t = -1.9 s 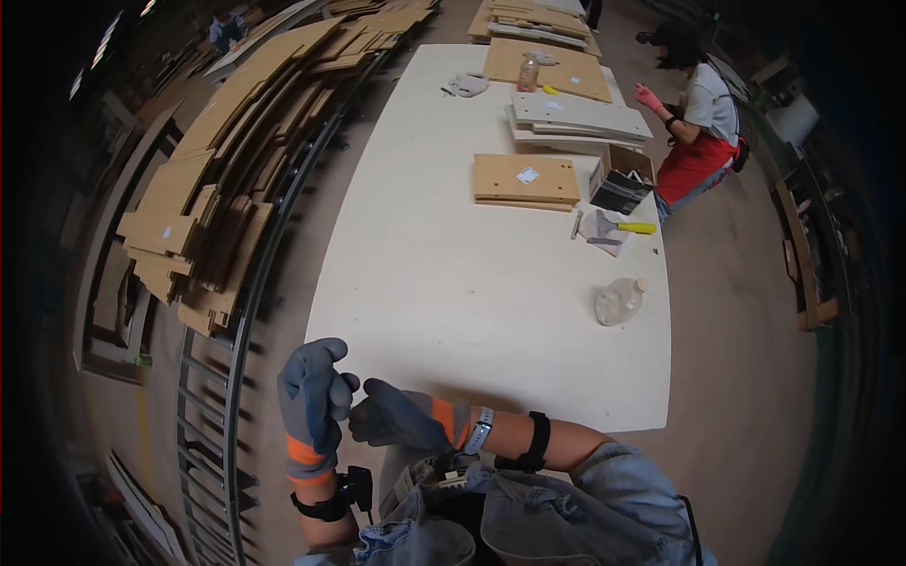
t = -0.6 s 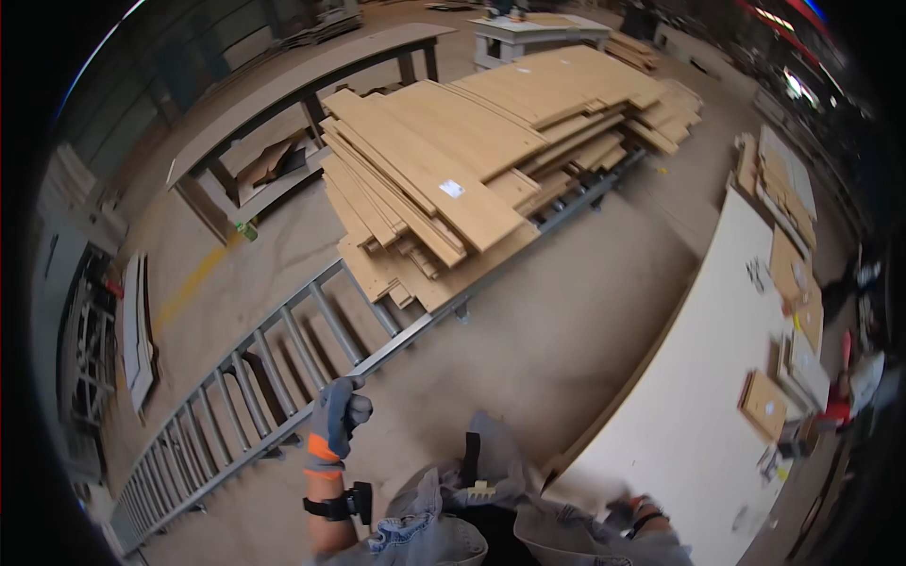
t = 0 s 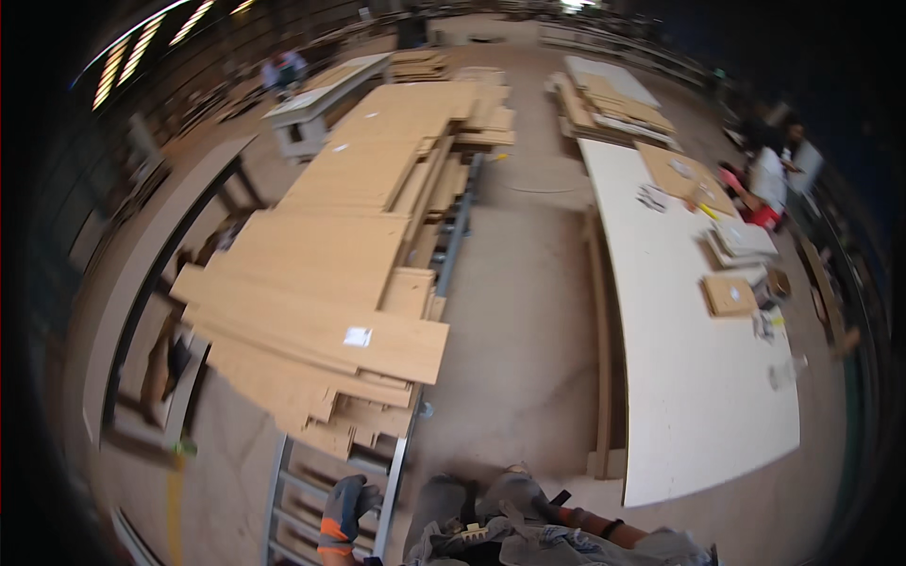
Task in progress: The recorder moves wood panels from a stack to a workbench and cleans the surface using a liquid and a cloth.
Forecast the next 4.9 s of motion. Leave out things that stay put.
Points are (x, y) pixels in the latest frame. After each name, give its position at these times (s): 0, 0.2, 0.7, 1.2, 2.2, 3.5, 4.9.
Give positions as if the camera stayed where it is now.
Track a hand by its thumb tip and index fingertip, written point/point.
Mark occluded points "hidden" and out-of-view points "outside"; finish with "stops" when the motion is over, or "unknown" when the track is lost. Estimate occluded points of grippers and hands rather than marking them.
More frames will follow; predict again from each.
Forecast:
long narrow wood plank with label: (304, 316) (304, 316) (303, 314) (298, 316) (325, 314) (405, 373) (642, 361)
left hand: (353, 483)/(362, 479) (332, 437)/(343, 438) (377, 377)/(404, 386) (370, 367)/(387, 367) (364, 384)/(380, 375) (319, 346)/(337, 341) (634, 348)/(632, 363)
right hand: (519, 500)/(527, 512) (499, 484)/(505, 497) (510, 450)/(515, 466) (514, 419)/(523, 433) (494, 332)/(482, 344) (617, 402)/(601, 431) (635, 505)/(615, 512)

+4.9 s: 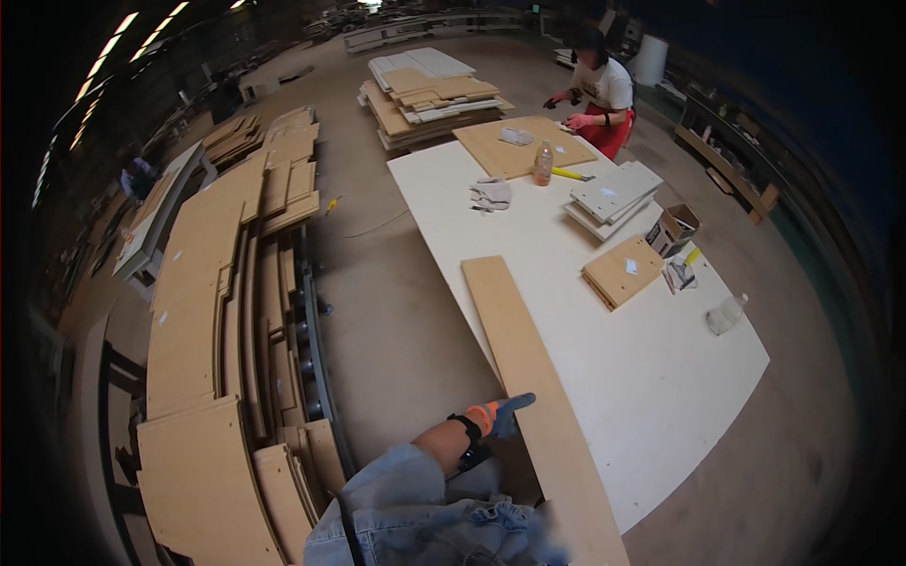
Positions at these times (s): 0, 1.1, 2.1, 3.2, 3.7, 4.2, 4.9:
long narrow wood plank with label: (545, 410) (527, 354) stops
wide grooved wood panel: (198, 484) (198, 484) (198, 514) (200, 513) (196, 505) (198, 490) (594, 457)
left hand: (530, 397)/(538, 408) (398, 480)/(404, 489) (279, 553)/outside outside outside outside (368, 480)/(384, 483)
right hand: (611, 536)/(597, 541) (651, 447)/(645, 463) (272, 407)/(282, 401) (255, 419)/(275, 416) (253, 424)/(281, 421) (315, 430)/(333, 437) (620, 532)/(600, 540)

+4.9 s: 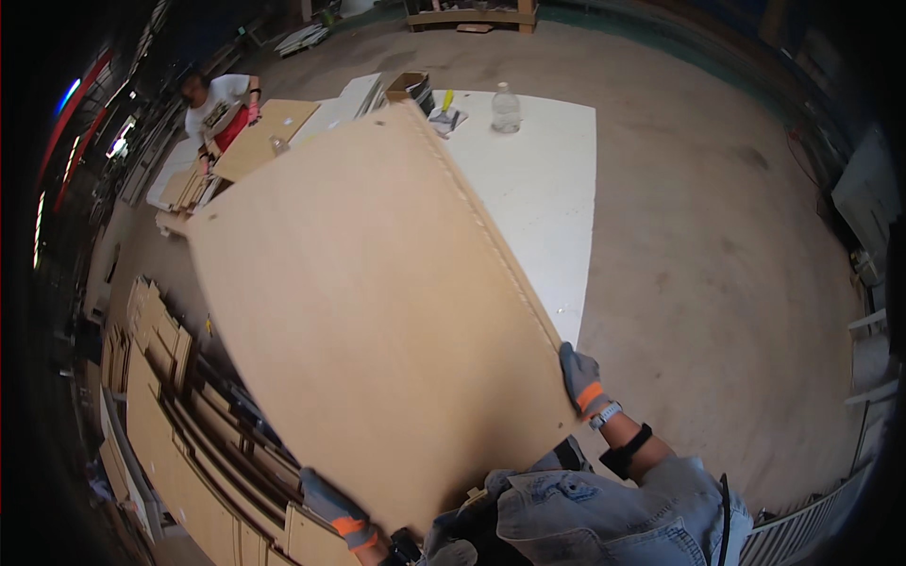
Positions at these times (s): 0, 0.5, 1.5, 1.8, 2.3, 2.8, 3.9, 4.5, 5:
wide grooved wood panel: (382, 311) (597, 277) (632, 185) (602, 188) (581, 192) (570, 190) (524, 282) (524, 282) hidden
left hand: (306, 469)/(324, 464) (465, 317)/(464, 336) (525, 237)/(504, 244) (529, 342)/(511, 351) (515, 418)/(518, 426) (551, 489)/(559, 491) outside outside outside
right hand: (563, 346)/(562, 367) (680, 375)/(669, 401) (680, 269)/(660, 285) (649, 261)/(632, 278) (617, 258)/(603, 275) (611, 241)/(611, 243) (462, 479)/(484, 463) (331, 558)/(350, 553) (341, 553)/(355, 549)

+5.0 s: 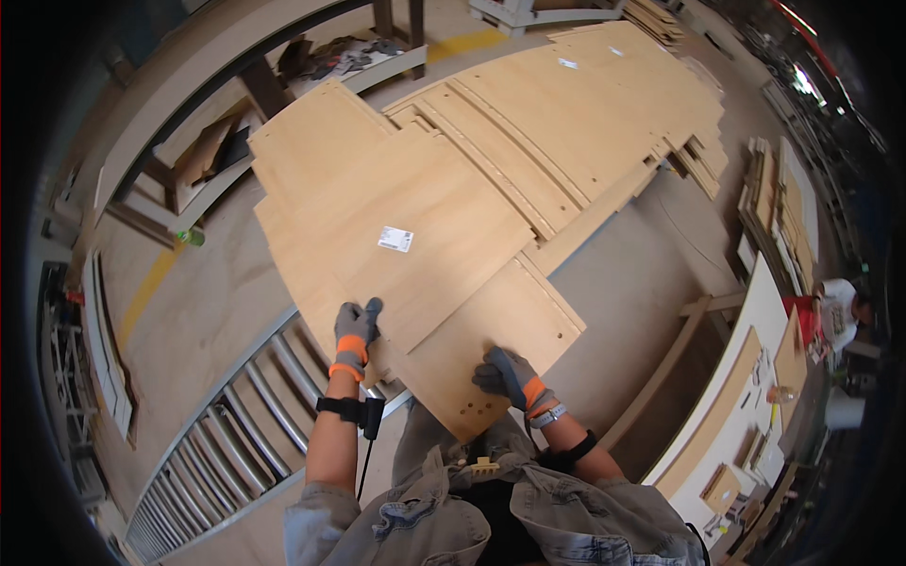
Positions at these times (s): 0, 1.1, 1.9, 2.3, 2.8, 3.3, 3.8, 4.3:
bundle of grooved wood panels with label: (545, 120) (545, 120) (547, 133) (555, 134) (574, 166) (572, 170) (571, 172) (553, 176)
small rectangular wood panel with label: (408, 241) (395, 242) stops
left hand: (381, 299)/(366, 315) (407, 312)/(367, 307) (572, 200)/(536, 196) (553, 221)/(510, 229) (540, 260)/(510, 291) (529, 277)/(519, 293) (553, 254)/(499, 283) (515, 287)/(495, 295)
right hand: (494, 349)/(484, 357) (621, 295)/(601, 306) (604, 174)/(585, 190) (613, 182)/(590, 193) (642, 191)/(624, 199) (665, 166)/(652, 168) (658, 173)/(654, 181) (639, 176)/(640, 181)

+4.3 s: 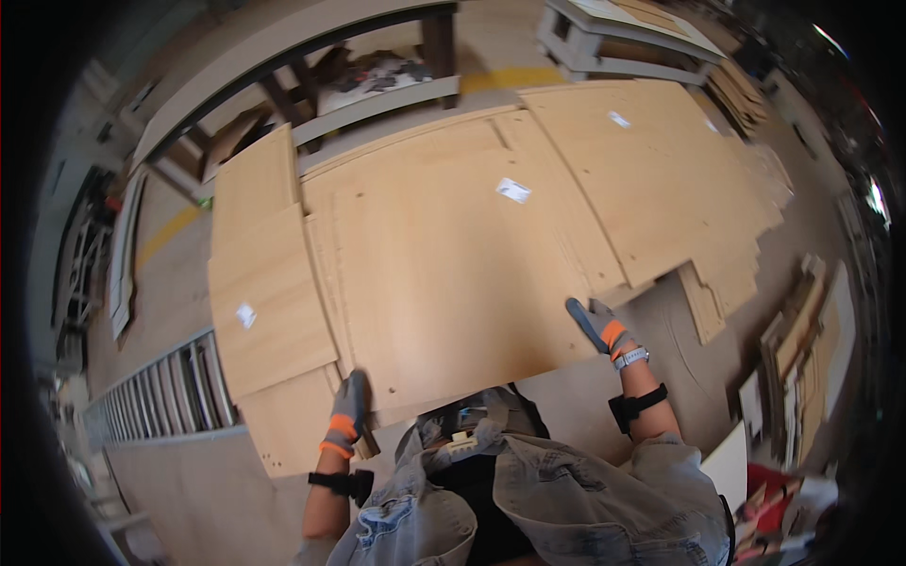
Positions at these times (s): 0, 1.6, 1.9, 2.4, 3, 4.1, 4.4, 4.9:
bundle of grooved wood panels with label: (460, 276) (456, 321) (355, 364) (212, 463) (230, 561) outside outside outside
left hand: (367, 376)/(360, 372) (352, 428)/(354, 429) (315, 504)/(312, 493) outside outside outside outside outside
right hand: (574, 306)/(592, 307) (625, 352)/(600, 332) (520, 378)/(495, 367) (322, 431)/(329, 437) (237, 464)/(255, 470) outside outside outside

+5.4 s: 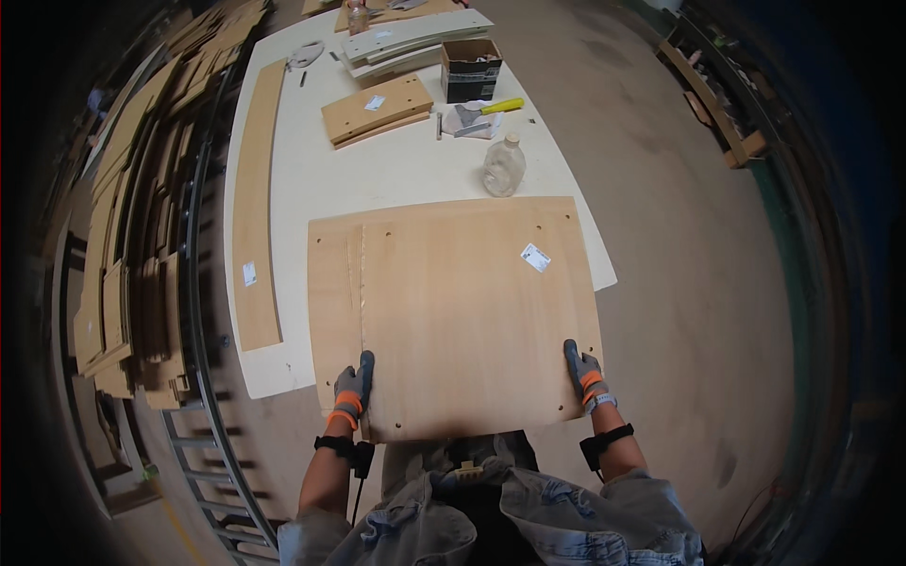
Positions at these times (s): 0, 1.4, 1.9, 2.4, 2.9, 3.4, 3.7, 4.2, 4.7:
bundle of grooved wood panels with label: (470, 323) (474, 273) (471, 260) (447, 274) (399, 234) stops
left hand: (365, 355)/(356, 373) (383, 376)/(388, 367) (393, 357)/(395, 371) (364, 481)/(359, 477) (275, 485)/(288, 484) (253, 494)/(269, 497) (218, 474)/(227, 475) (118, 362)/(124, 375) (114, 348)/(124, 369)
right hand: (568, 341)/(577, 354) (582, 308)/(591, 307) (609, 282)/(598, 297) (458, 271)/(481, 245) (277, 378)/(291, 351) (270, 378)/(281, 365) (182, 361)/(199, 352) (145, 312)/(162, 296) (117, 314)/(128, 315)

